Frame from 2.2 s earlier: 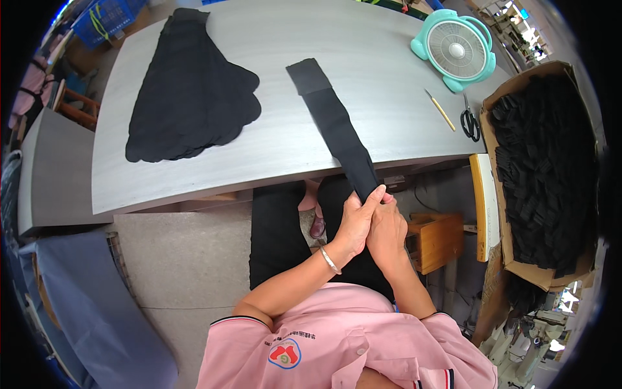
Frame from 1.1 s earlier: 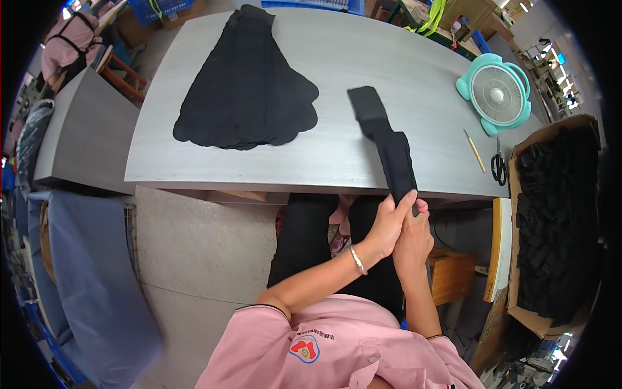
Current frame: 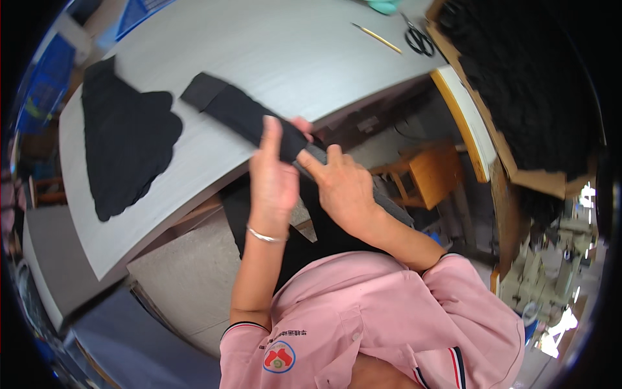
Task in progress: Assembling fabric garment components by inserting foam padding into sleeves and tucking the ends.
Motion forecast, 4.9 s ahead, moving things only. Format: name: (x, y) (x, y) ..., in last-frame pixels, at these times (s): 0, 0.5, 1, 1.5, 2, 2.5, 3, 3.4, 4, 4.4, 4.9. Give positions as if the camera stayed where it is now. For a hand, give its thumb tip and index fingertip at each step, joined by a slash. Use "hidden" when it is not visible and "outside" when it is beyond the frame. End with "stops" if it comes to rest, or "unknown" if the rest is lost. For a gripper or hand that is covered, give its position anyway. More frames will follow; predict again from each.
black fabric sleeve: (243, 114) (243, 108) (260, 116) (250, 110) (263, 119) (264, 100) (284, 99) (290, 105) (288, 113) stops
grey foam padding strip: (316, 160) (313, 157) (323, 160) (316, 165) (321, 175) (328, 187) (327, 192) (331, 198) (330, 212) (337, 203) (334, 212)
left hand: (266, 121)/(287, 124) (250, 116)/(275, 116) (286, 128)/(307, 132) (270, 123)/(291, 127) (289, 135)/(308, 138) (296, 115)/(307, 118) (312, 125)/(320, 129) (264, 128)/(321, 122) (318, 157)/(330, 162) (263, 148)/(326, 137) (303, 132)/(323, 136)
right hand: (323, 176)/(306, 153) (318, 177)/(295, 148) (325, 171)/(318, 161) (320, 186)/(306, 167) (321, 181)/(320, 176) (310, 101)/(312, 92) (255, 55)/(261, 63) (259, 52)/(264, 61) (257, 56)/(268, 66) (256, 54)/(261, 63) (256, 56)/(271, 68)

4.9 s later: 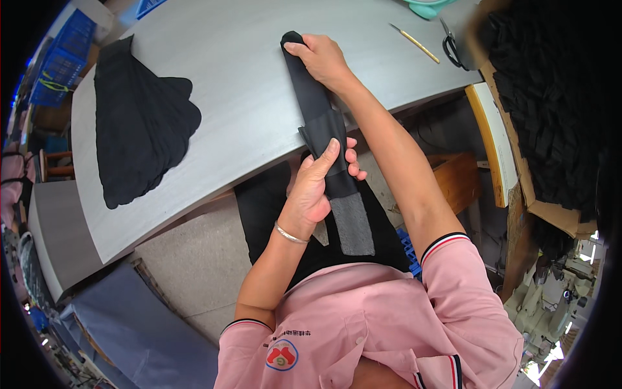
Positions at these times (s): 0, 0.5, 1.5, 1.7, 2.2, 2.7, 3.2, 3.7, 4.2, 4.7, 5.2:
black fabric sleeve: (318, 115) (323, 122) (273, 104) (304, 98) (299, 107) (300, 109) (305, 117) (308, 116) (297, 106) (287, 97) (278, 81)
grey foam padding strip: (352, 224) (354, 228) (338, 192) (348, 196) (342, 200) (342, 197) hidden hidden hidden hidden hidden
left hand: (331, 138)/(351, 143) (354, 174)/(363, 169) (322, 141)/(330, 136) (341, 139)/(349, 139) (336, 153)/(346, 158) (329, 136)/(341, 139) (329, 155)/(353, 155) (338, 231)/(345, 223) (311, 181)/(312, 177) (317, 175)/(317, 166) (328, 124)/(323, 97)
right hand: (286, 46)/(301, 60) (290, 39)/(305, 52) (371, 122)/(363, 120) (312, 45)/(310, 54) (270, 52)/(290, 64) (270, 54)/(290, 64) (270, 51)/(291, 63) (275, 39)/(292, 49) (294, 86)/(313, 91) (324, 149)/(330, 166) (331, 159)/(346, 178)

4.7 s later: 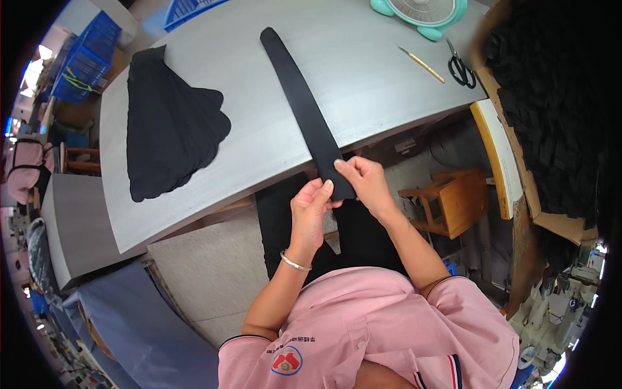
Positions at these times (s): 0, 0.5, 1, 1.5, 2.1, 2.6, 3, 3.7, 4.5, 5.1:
black fabric sleeve: (307, 115) (299, 100) (337, 142) (359, 149) (436, 188) (435, 182) (408, 183) (381, 144) (397, 160) (384, 145)
wooden-handled awl: (423, 65) (423, 65) (423, 65) (423, 65) (423, 65) (423, 65) (423, 65) (423, 65) (423, 65) (408, 74)
left hand: (331, 184)/(332, 177) (342, 139)/(339, 116) (302, 78)/(298, 62) (324, 83)/(319, 73) (427, 191)/(428, 174) (411, 173)/(409, 155) (388, 146)/(381, 128) (362, 127)/(360, 119) (375, 140)/(373, 127) (370, 137)/(369, 123)
right hand: (338, 162)/(343, 177) (344, 170)/(357, 188) (388, 204)/(394, 220) (402, 217)/(408, 224) (439, 162)/(436, 161) (428, 140)/(428, 131) (398, 149)/(384, 144) (414, 81)/(406, 85) (397, 125)/(391, 124) (409, 78)/(406, 72)

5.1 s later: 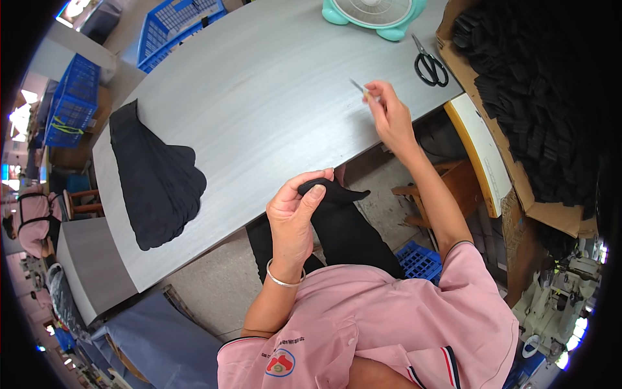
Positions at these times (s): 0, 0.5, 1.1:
black fabric sleeve: (335, 192) (354, 208) (359, 218)
wooden-handled awl: (367, 94) (414, 205) (431, 208)
left hand: (321, 188)/(319, 172) (352, 212)/(351, 194) (363, 221)/(365, 207)
right hand: (369, 99)/(366, 93) (382, 208)/(372, 200) (400, 224)/(391, 212)

